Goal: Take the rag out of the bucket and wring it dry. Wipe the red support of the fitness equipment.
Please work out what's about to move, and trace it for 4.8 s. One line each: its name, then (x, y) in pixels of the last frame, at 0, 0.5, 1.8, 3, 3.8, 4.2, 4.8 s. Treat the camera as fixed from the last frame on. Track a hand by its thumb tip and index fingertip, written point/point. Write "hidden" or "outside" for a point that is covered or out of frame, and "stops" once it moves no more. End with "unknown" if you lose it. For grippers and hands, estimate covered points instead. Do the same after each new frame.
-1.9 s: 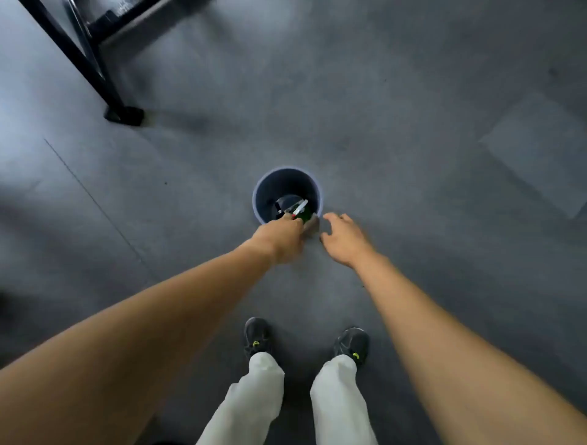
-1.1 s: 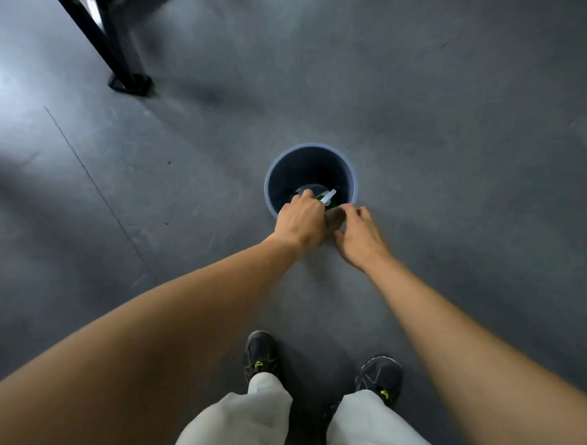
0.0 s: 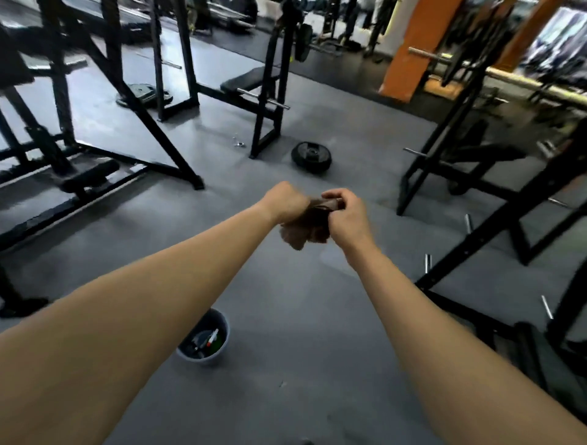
brown-gray rag: (310, 223) (581, 313) hidden hidden hidden hidden hidden
left hand: (311, 198)/(313, 211) outside unknown
right hand: (342, 223)/(326, 204) outside unknown

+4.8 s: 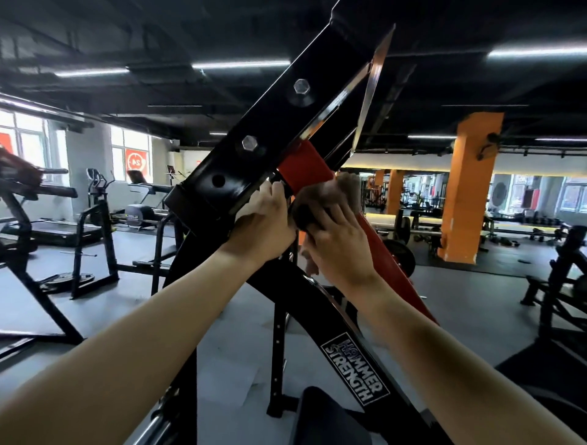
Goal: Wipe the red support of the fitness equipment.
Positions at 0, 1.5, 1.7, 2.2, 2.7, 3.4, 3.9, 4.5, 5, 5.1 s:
brown-gray rag: (326, 202) (454, 356) (439, 374) (436, 372) (433, 341) (430, 348) (415, 325) (417, 321) (411, 298) (407, 292)
left hand: (287, 210)/(280, 200) (374, 335)/(366, 340) (369, 334)/(362, 342) (370, 340)/(366, 337) (372, 343)/(367, 337) (372, 347)/(367, 338) (374, 349)/(367, 341) stops
right hand: (313, 228)/(307, 217) (447, 356)/(448, 342) (428, 370)/(432, 357) (422, 364)/(444, 350) (414, 354)/(420, 336) (430, 354)/(429, 343) (407, 336)/(410, 326) (404, 340)/(406, 332) (384, 317)/(396, 310) (382, 310)/(397, 308)

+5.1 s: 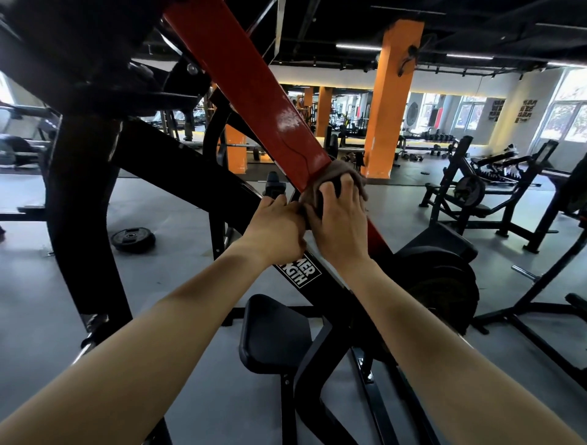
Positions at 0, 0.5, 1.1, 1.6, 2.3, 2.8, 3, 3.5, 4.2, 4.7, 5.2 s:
brown-gray rag: (335, 180) (333, 197) (327, 185) (306, 157) (315, 159) (287, 136) (305, 159) (299, 149) (315, 170) (325, 188) (346, 224)
left hand: (302, 238)/(302, 233) (303, 238)/(301, 235) (290, 222)/(285, 229) (255, 178)/(242, 185) (256, 177)/(244, 180) (257, 179)/(243, 180) (255, 180)/(241, 182) (256, 179)/(242, 182) (255, 179)/(239, 183) (252, 178)/(244, 188) (252, 191)/(263, 188)
right hand: (312, 201)/(326, 197) (340, 193)/(346, 194) (327, 182)/(339, 169) (301, 160)/(317, 143) (306, 168)/(309, 156) (272, 170)/(262, 144) (288, 184)/(280, 170) (290, 152)/(302, 128) (318, 165)/(318, 157) (326, 201)/(345, 181) (352, 236)/(363, 211)

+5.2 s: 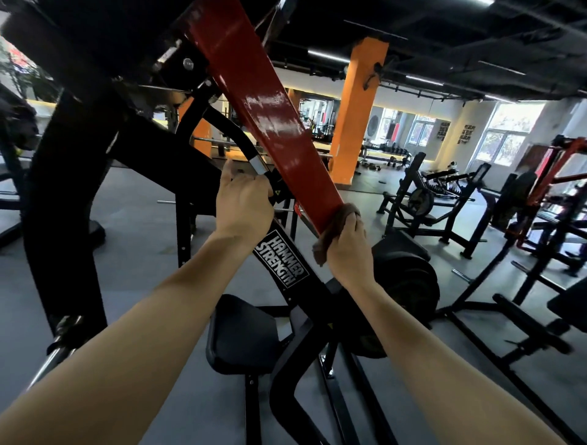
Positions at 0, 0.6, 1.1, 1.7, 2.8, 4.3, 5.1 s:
brown-gray rag: (336, 229) (361, 227) (351, 239) (338, 206) (315, 170) (267, 82) (259, 53)
left hand: (253, 194)/(262, 191) (332, 206)/(341, 201) (332, 197)/(345, 204) (332, 193)/(342, 204) (245, 184)/(241, 158) (243, 113)/(237, 82) (234, 97)/(223, 46)
right hand: (341, 241)/(351, 218) (363, 233)/(358, 239) (351, 213)/(342, 226) (351, 196)/(333, 199) (294, 191)/(302, 168) (248, 126)/(239, 71) (239, 96)/(249, 60)

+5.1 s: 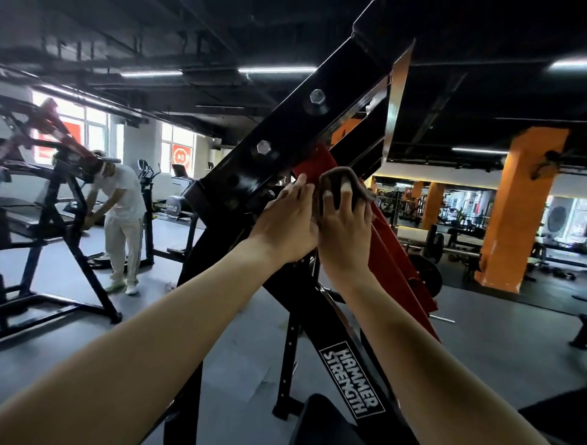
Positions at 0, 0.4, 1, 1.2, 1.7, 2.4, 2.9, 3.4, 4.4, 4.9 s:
brown-gray rag: (343, 184) (339, 179) (335, 168) (321, 152) (319, 148) (321, 158) (328, 168) (305, 183) (330, 172) (342, 176)
left hand: (312, 220)/(310, 184) (312, 224)/(313, 191) (330, 216)/(321, 180) (329, 211)/(319, 182) (329, 217)/(324, 185) (318, 225)/(319, 178) (298, 214)/(289, 172) (282, 229)/(273, 200) (308, 215)/(314, 192) (332, 200)/(337, 183)
right hand: (324, 215)/(335, 189) (312, 209)/(334, 171) (337, 171)/(334, 154) (326, 160)/(325, 136) (322, 160)/(323, 128) (320, 181)/(322, 143) (309, 214)/(298, 177) (302, 213)/(295, 187) (309, 203)/(305, 177) (333, 178)/(345, 191)

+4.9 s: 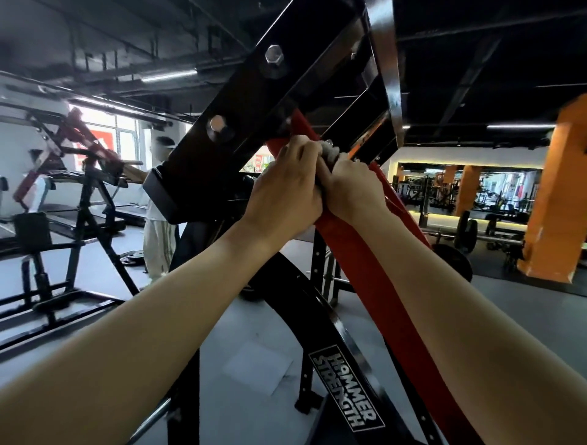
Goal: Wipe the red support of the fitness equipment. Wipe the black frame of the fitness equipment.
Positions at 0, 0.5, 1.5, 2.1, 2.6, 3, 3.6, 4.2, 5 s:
brown-gray rag: (328, 156) (336, 179) (373, 236) (416, 312) (423, 339) (471, 380) (330, 320) (267, 246) (236, 235)
left hand: (311, 183)/(317, 162) (318, 203)/(315, 160) (363, 273)/(346, 228) (394, 301)/(366, 248) (392, 339)/(372, 279) (391, 421)/(391, 362) (312, 338)/(316, 302) (260, 292)/(256, 247) (211, 283)/(208, 226)
right hand: (316, 158)/(335, 173) (328, 171)/(329, 189) (366, 250)/(370, 241) (409, 305)/(413, 305) (412, 338)/(446, 324) (460, 398)/(472, 385) (322, 332)/(327, 309) (261, 265)/(265, 236) (238, 248)/(241, 228)

